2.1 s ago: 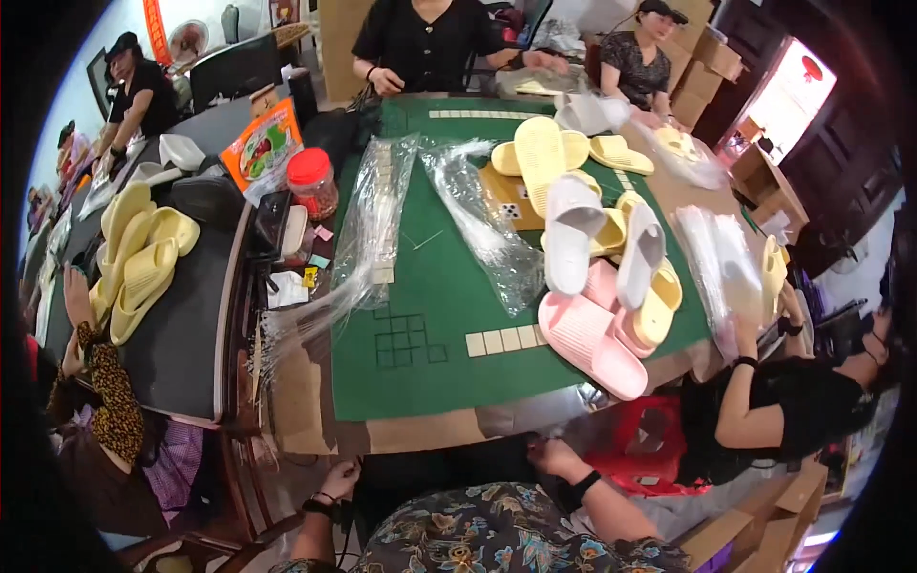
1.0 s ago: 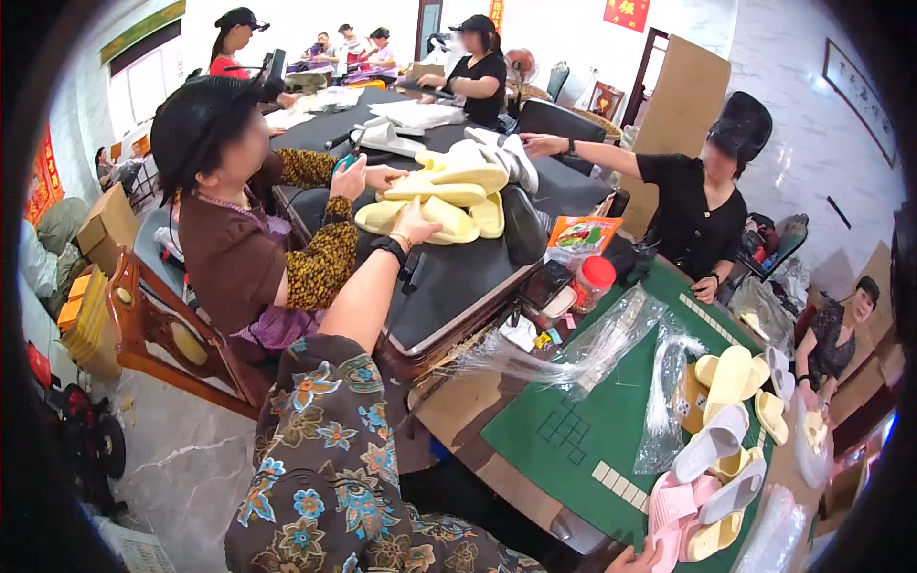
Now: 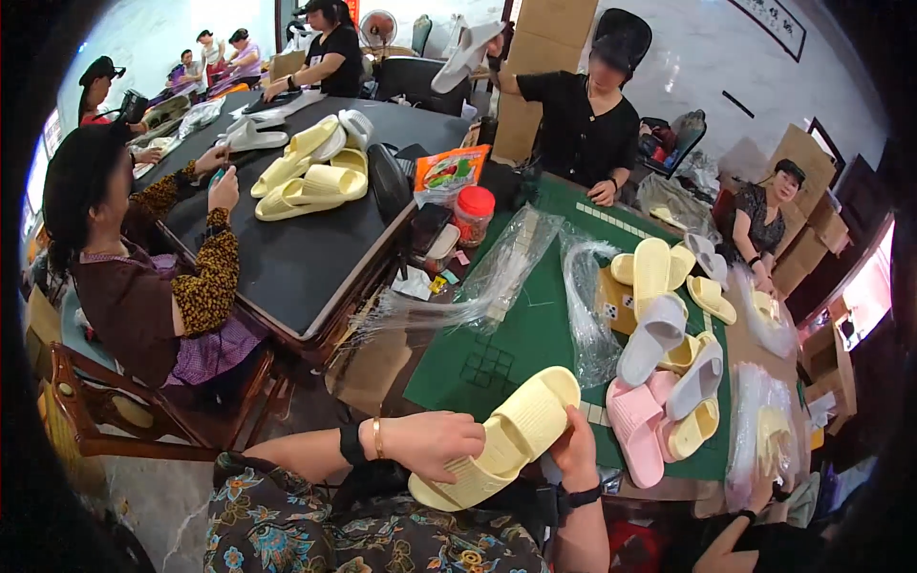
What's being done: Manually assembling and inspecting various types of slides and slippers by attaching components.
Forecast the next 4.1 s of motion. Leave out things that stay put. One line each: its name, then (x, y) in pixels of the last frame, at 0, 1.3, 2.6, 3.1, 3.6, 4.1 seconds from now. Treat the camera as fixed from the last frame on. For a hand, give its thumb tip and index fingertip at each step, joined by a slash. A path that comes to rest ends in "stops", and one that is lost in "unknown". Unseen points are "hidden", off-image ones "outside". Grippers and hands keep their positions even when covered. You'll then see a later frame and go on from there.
yellow slide slipper: (473, 461) (485, 428) stops
yellow slide slipper: (530, 413) (553, 428) stops
thin clear plastic tie: hidden hidden (411, 297) (438, 311) (523, 473) (511, 513)
left hand: (455, 474)/(474, 451) (434, 343)/(431, 334) (404, 285)/(404, 289) (420, 313)/(422, 310) (490, 489)/(497, 482) (486, 523)/(488, 516)
right hand: (572, 404)/(557, 396) (597, 419)/(597, 411) (595, 417)/(594, 408) (584, 424)/(593, 402) (537, 473)/(538, 466) (524, 511)/(527, 507)

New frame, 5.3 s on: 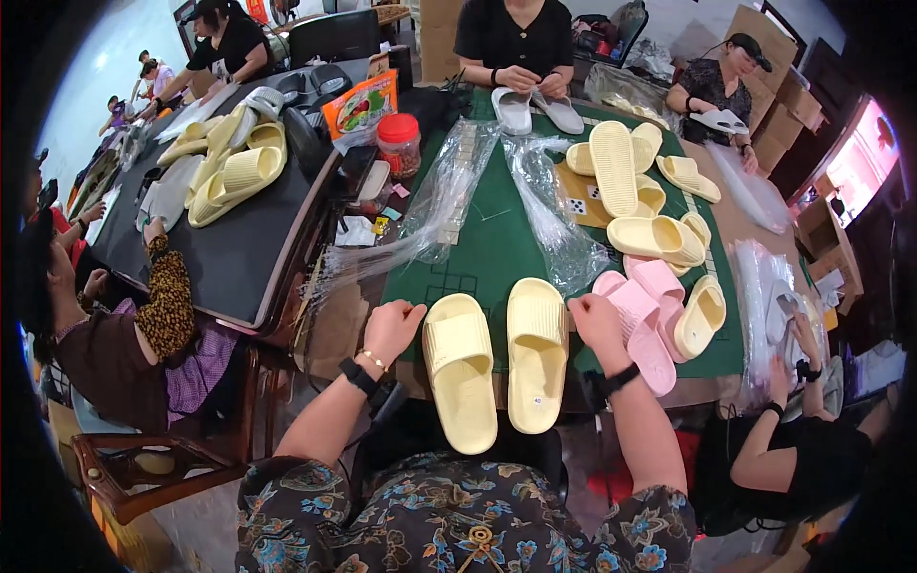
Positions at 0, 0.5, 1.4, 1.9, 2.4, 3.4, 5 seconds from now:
yellow slide slipper: (536, 354) (521, 362) (502, 377) stops
left hand: (420, 308)/(410, 316) (446, 299)/(446, 295) (477, 308)/(477, 302) (489, 307)/(488, 304) stops
right hand: (573, 301)/(575, 305) (549, 298)/(555, 301) (493, 309)/(496, 306) (506, 309)/(507, 309) (505, 306)/(501, 303) (505, 305)/(501, 302) (512, 309)/(511, 297)

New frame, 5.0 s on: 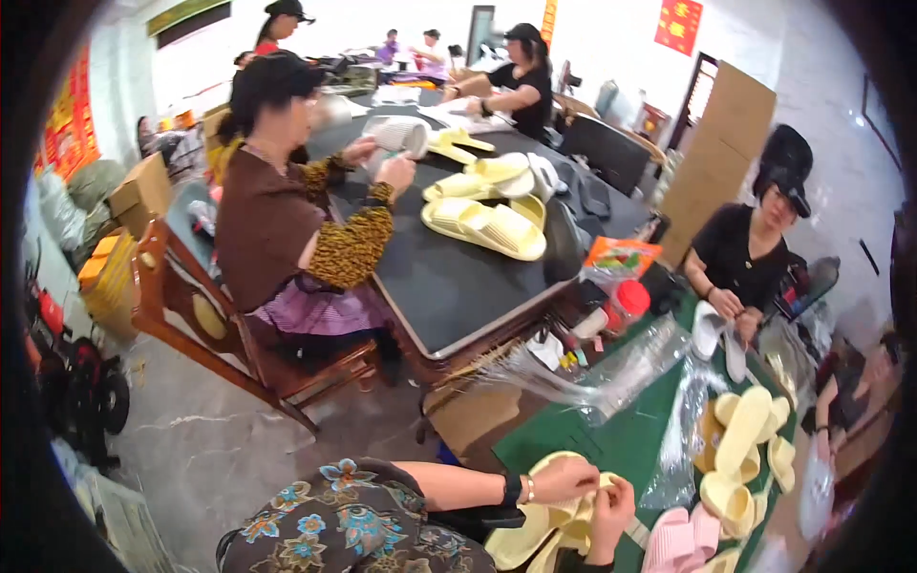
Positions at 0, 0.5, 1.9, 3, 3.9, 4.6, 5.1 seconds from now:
yellow slide slipper: (570, 539) (575, 537) (745, 568) stops
yellow slide slipper: (464, 221) (464, 221) (536, 522) (526, 475) (541, 491) stops
yellow slide slipper: (514, 235) (514, 235) (614, 496) (603, 553) (583, 523) (591, 512) (591, 512)
left hand: (595, 486)/(593, 483) (590, 419)/(589, 409) (510, 515)/(531, 510) (500, 426)/(512, 413) (505, 469)/(529, 449) (507, 469)/(530, 450) (534, 489)/(548, 466)
right hand: (606, 494)/(613, 486) (613, 503)/(625, 491) (656, 520)/(657, 511) (660, 538)/(659, 531) (566, 525)/(616, 509) (567, 528)/(615, 513) (586, 536)/(626, 518)

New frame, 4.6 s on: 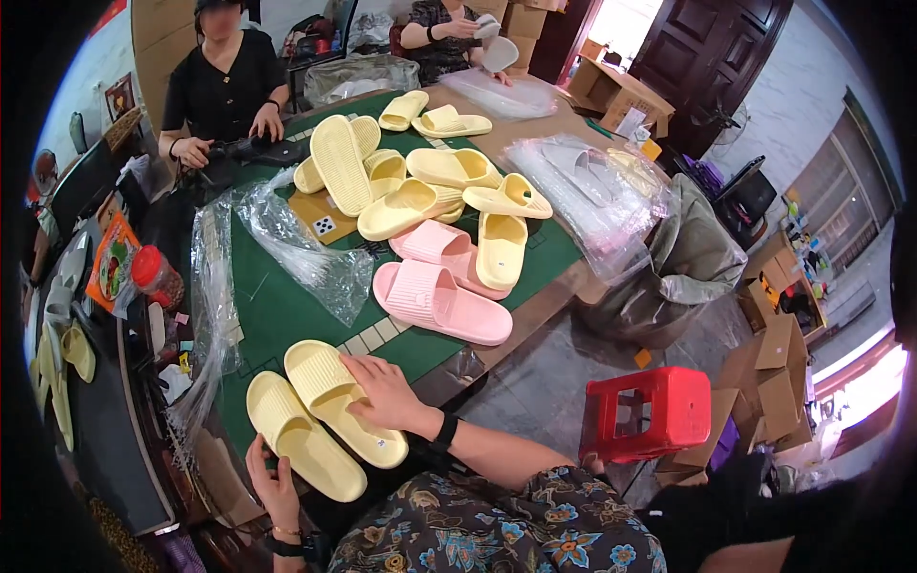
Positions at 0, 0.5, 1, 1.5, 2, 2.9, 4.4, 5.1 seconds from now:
left hand: (282, 462)/(260, 437) (302, 441)/(277, 422) (301, 434)/(273, 415) (303, 435)/(274, 417) (302, 435)/(273, 417) (301, 435)/(274, 418) (219, 418)/(218, 418) (241, 410)/(236, 406)
right hand: (355, 408)/(346, 354) (370, 388)/(358, 340) (362, 384)/(352, 334) (362, 388)/(354, 336) (360, 388)/(354, 335) (360, 387)/(351, 338) (354, 403)/(350, 354) (357, 385)/(349, 345)

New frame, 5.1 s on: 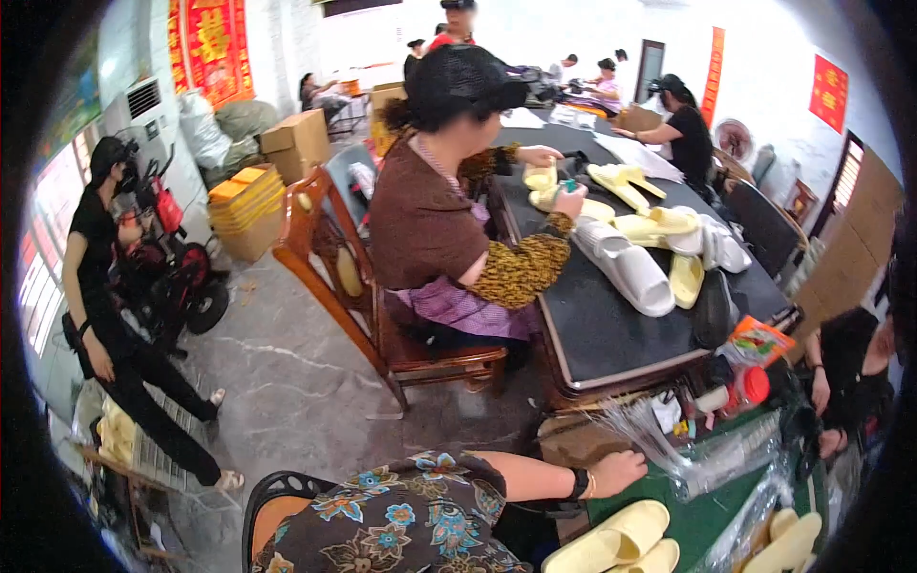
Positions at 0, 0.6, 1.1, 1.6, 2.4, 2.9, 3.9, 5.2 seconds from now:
thin clear plastic tie: hidden hidden hidden hidden hidden hidden (709, 382) outside
left hand: (632, 477)/(636, 472) (645, 479)/(644, 476) (647, 482)/(642, 480) (641, 487)/(643, 483) (639, 477)/(641, 472) (630, 480)/(627, 480) (700, 379)/(699, 382) outside

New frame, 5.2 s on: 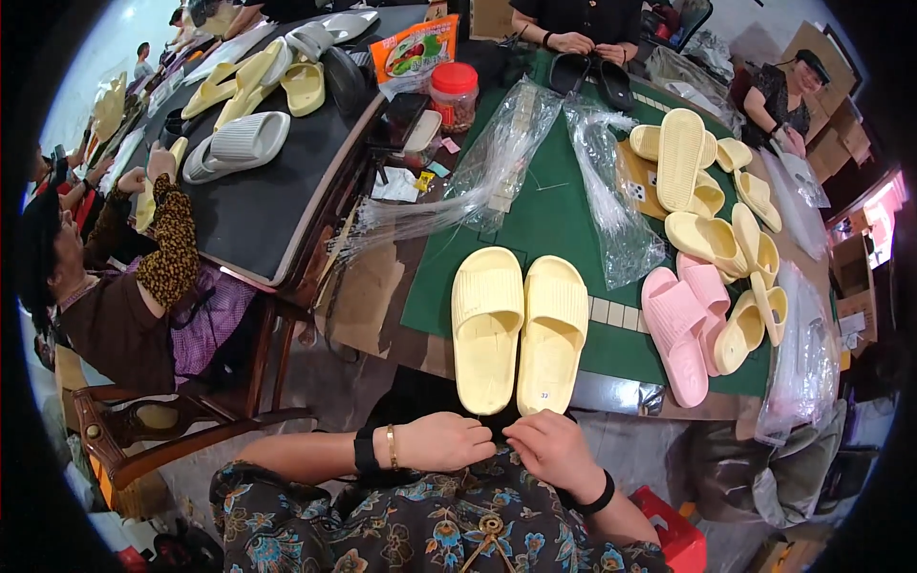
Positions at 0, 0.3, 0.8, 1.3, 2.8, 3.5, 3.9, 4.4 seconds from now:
thin clear plastic tie: (500, 440) (507, 408) (531, 327) (527, 269) (529, 267) (531, 271) (539, 272) hidden
left hand: (468, 459)/(479, 449) (473, 428)/(483, 418) (481, 337)/(487, 328) (472, 258)/(463, 261) (520, 267)/(519, 266) (525, 274)/(524, 270) (534, 277)/(530, 274) (302, 147)/(284, 127)
right hand: (512, 441)/(511, 430) (520, 416)/(521, 406) (575, 348)/(573, 333) (581, 274)/(589, 281) (539, 272)/(538, 271) (540, 276)/(541, 273) (546, 278)/(545, 275) (584, 337)/(605, 312)

